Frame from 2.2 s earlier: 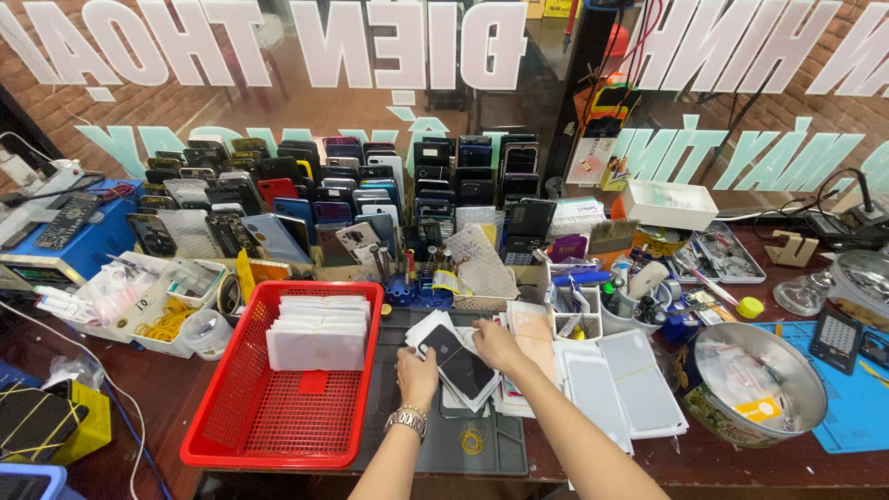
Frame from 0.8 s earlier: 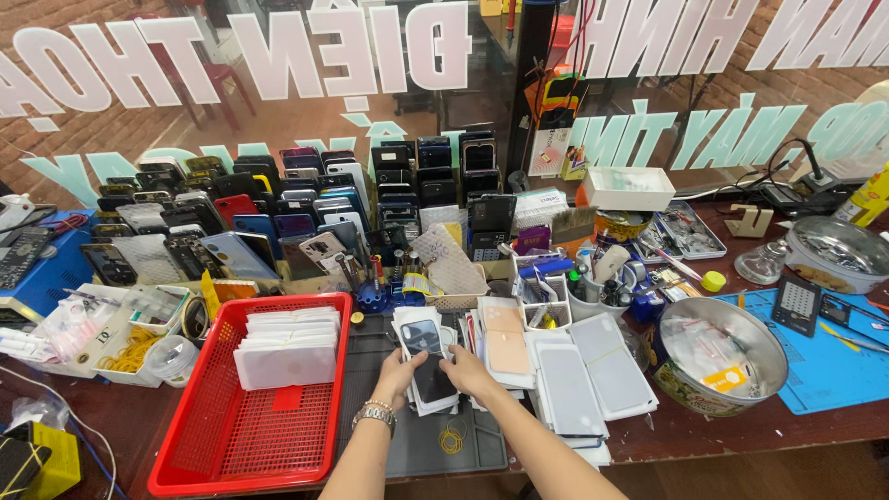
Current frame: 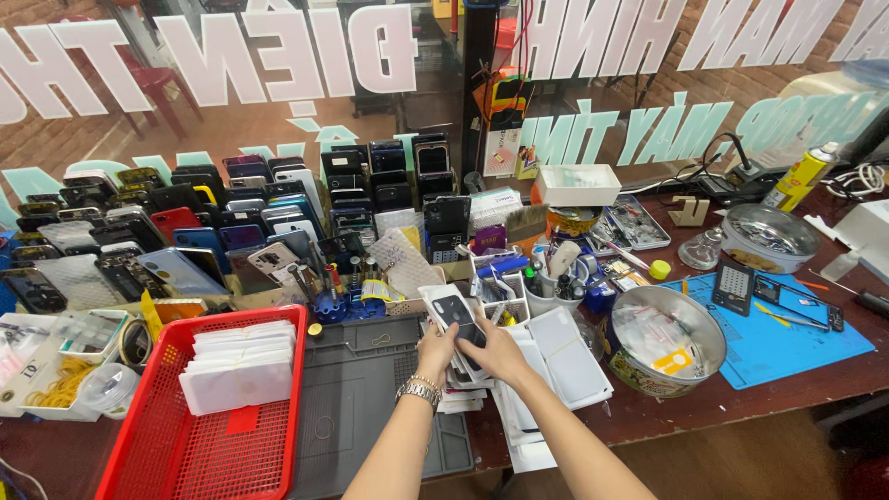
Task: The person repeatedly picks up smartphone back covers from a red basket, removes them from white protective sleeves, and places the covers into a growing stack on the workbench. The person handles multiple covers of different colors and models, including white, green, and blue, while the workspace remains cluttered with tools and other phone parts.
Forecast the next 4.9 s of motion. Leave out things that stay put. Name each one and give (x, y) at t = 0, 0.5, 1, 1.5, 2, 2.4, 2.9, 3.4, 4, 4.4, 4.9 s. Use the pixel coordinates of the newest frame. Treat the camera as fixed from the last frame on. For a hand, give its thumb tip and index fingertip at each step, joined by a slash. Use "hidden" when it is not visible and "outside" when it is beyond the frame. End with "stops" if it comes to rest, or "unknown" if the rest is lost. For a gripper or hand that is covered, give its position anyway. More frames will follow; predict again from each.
black phone back cover: (458, 322) (456, 324) (456, 311) (404, 354) (383, 375) (393, 386) (374, 349) (392, 344) (396, 351) (399, 358) (403, 348)
left hand: (454, 327)/(449, 322) (439, 340)/(439, 334) (427, 324)/(437, 324) (397, 358)/(407, 341) (388, 377)/(394, 364) (400, 393)/(414, 376) (359, 350)/(372, 343) (343, 347)/(365, 339) (341, 354)/(357, 345) (333, 349)/(337, 339) (337, 362)/(340, 360)
right hand: (460, 344)/(478, 313) (449, 355)/(481, 312) (447, 328)/(473, 307) (405, 348)/(402, 338) (382, 363)/(393, 368) (425, 280)/(419, 288) (382, 357)/(392, 348) (395, 351)/(397, 345) (396, 360)/(392, 353) (398, 364)/(397, 362) (412, 356)/(417, 343)

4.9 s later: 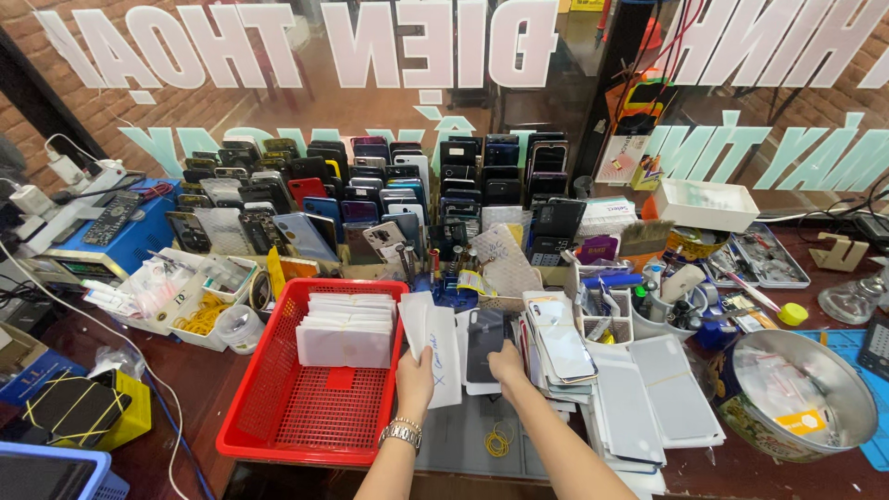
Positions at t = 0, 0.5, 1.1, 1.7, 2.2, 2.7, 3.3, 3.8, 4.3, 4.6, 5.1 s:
black phone back cover: (485, 346) (495, 329) (477, 362) (478, 365) (475, 359) (507, 271) (484, 283) hidden hidden hidden hidden
white protective sleeve: (422, 340) (448, 367) (444, 368) (440, 352) (440, 358) (444, 362) (459, 365) (465, 377) (432, 387) (424, 405) (432, 414)
left hand: (429, 347)/(429, 346) (443, 365)/(429, 364) (432, 362)/(428, 366) (432, 347)/(432, 342) (432, 344)/(437, 341) (449, 352)/(449, 348) (456, 348)/(465, 348) (458, 356)/(466, 356) (413, 372)/(394, 359) (416, 393)/(390, 359) (447, 362)/(439, 346)
right hand: (494, 355)/(499, 343) (505, 338)/(513, 320) (489, 370)/(495, 349) (474, 381)/(495, 354) (471, 379)/(495, 352) (511, 285)/(514, 274) (491, 298)/(490, 287) (482, 307)/(481, 297) (486, 417)/(483, 411) (502, 431)/(500, 419) (462, 389)/(487, 357)

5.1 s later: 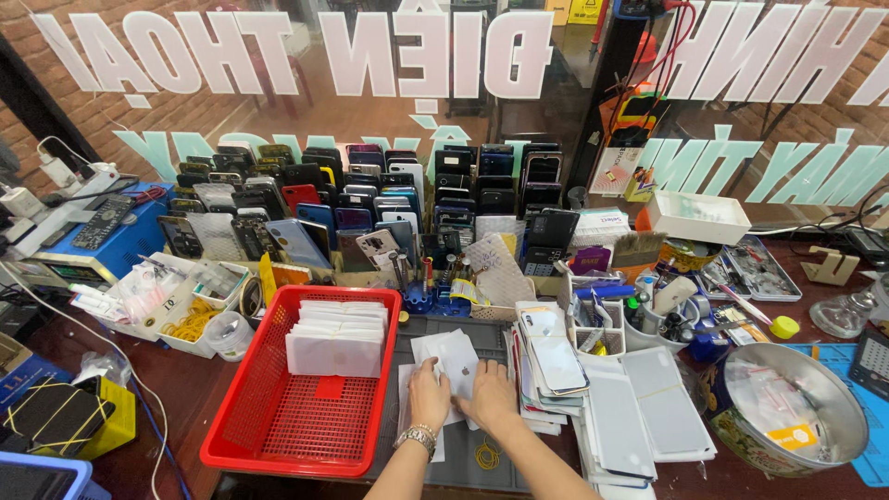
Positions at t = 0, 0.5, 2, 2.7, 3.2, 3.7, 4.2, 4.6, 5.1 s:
white phone back cover: (461, 368) (468, 371) hidden (503, 294) (480, 324) hidden hidden hidden hidden
white protective sleeve: hidden hidden (467, 370) (471, 362) (453, 395) (441, 409) (442, 397) (425, 421) (421, 423)
left hand: (442, 373)/(434, 357) (446, 358)/(445, 353) (452, 336)/(446, 338) (469, 358)/(460, 363) (458, 350)/(462, 351) (433, 357)/(435, 359) (425, 348)/(429, 347) (433, 380)/(433, 368) (430, 369)/(429, 352)
right hand: (457, 400)/(483, 369) (469, 384)/(488, 358) (475, 348)/(472, 353) (514, 301)/(555, 262) (491, 327)/(496, 286) (463, 370)/(457, 346) (454, 392)/(462, 370) (434, 407)/(437, 389) (460, 388)/(483, 350)

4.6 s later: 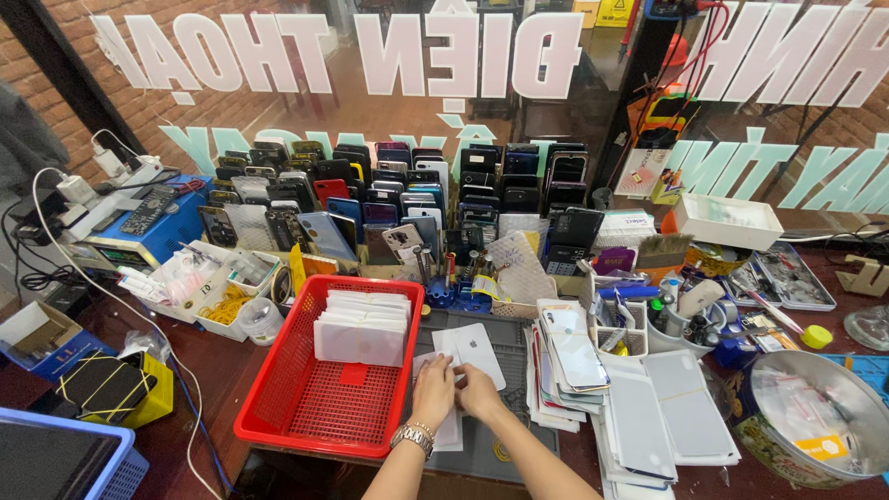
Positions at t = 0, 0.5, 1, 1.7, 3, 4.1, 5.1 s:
white phone back cover: (478, 357) (474, 352) (508, 335) (503, 306) (486, 307) hidden hidden
white protective sleeve: (447, 347) (447, 347) (447, 347) (481, 336) (468, 361) (445, 398) hidden
left hand: (449, 364)/(450, 353) (447, 354)/(446, 339) (454, 347)/(449, 347) (454, 305)/(452, 303) (475, 329)/(478, 336) (429, 380)/(406, 372) (448, 375)/(442, 366)
right hand: (449, 390)/(453, 374) (475, 374)/(498, 338) (506, 348)/(512, 337) (506, 318)/(500, 310) (494, 316)/(488, 308) (456, 391)/(462, 377) (464, 381)/(475, 356)

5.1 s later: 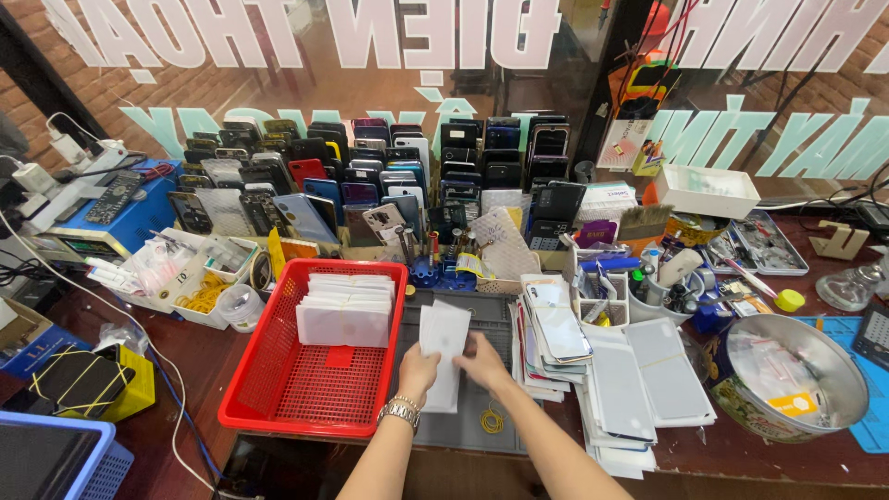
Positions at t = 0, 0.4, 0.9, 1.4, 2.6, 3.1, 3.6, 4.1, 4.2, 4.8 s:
bundle of white-sleeved back covers: (442, 351) (452, 338) (458, 333) (449, 329) (458, 336) (475, 371) (456, 328) (398, 320) (363, 322) (333, 335)
left hand: (439, 355)/(433, 346) (448, 343)/(446, 329) (446, 333)/(452, 321) (443, 333)/(440, 317) (453, 330)/(467, 329) (478, 367)/(484, 349) (457, 328)/(460, 314) (354, 323)/(357, 313) (331, 317)/(331, 308) (313, 335)/(299, 324)
right hand: (455, 360)/(465, 335) (465, 340)/(465, 331) (470, 329)/(462, 329) (494, 308)/(481, 304) (488, 310)/(476, 329) (487, 293)/(470, 309) (497, 300)/(492, 297) (424, 302)/(424, 290) (395, 309)/(398, 296) (371, 336)/(366, 331)

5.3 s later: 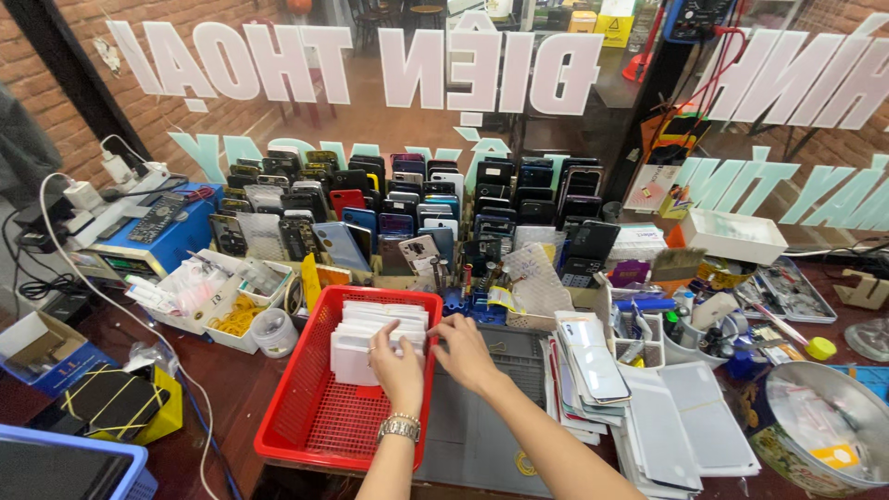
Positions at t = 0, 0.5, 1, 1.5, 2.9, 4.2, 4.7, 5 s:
bundle of white-sleeved back covers: (372, 361) (395, 366) stops
bunch of back covers with a glossy white top cover: (593, 358) (588, 354) (587, 357) (575, 368) (494, 387) (496, 380) stops
left hand: (404, 339)/(397, 325) (552, 359)/(553, 355) (575, 368)/(573, 363) (574, 367)/(566, 361) (502, 390)/(506, 378) (488, 366)/(489, 362) (490, 367)/(502, 368) (488, 366)/(494, 360)
right hand: (436, 349)/(434, 336) (573, 367)/(607, 347) (581, 377)/(616, 341) (591, 369)/(600, 345) (546, 340)/(544, 343) (513, 382)/(505, 374) stops

